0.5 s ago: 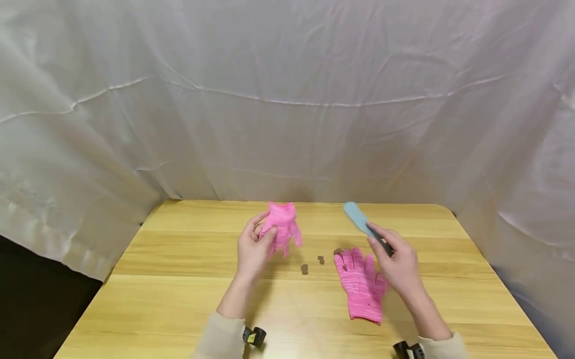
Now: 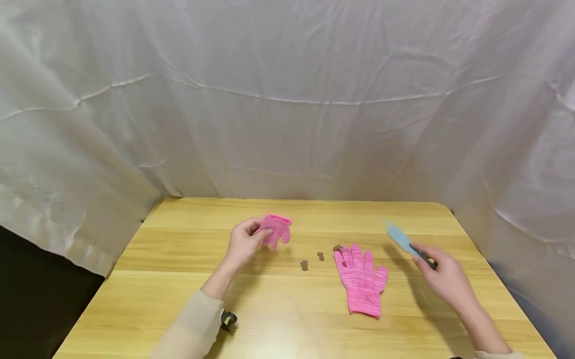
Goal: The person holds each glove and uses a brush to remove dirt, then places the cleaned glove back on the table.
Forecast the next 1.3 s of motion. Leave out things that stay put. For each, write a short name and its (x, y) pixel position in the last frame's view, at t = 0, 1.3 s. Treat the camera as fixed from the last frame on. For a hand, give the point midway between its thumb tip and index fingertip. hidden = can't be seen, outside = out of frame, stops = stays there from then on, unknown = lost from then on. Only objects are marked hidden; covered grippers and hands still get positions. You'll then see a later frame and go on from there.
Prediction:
pink knit glove: (276, 228) (275, 259)
light blue brush: (411, 247) (415, 286)
left hand: (273, 228) (270, 272)
right hand: (413, 250) (412, 281)

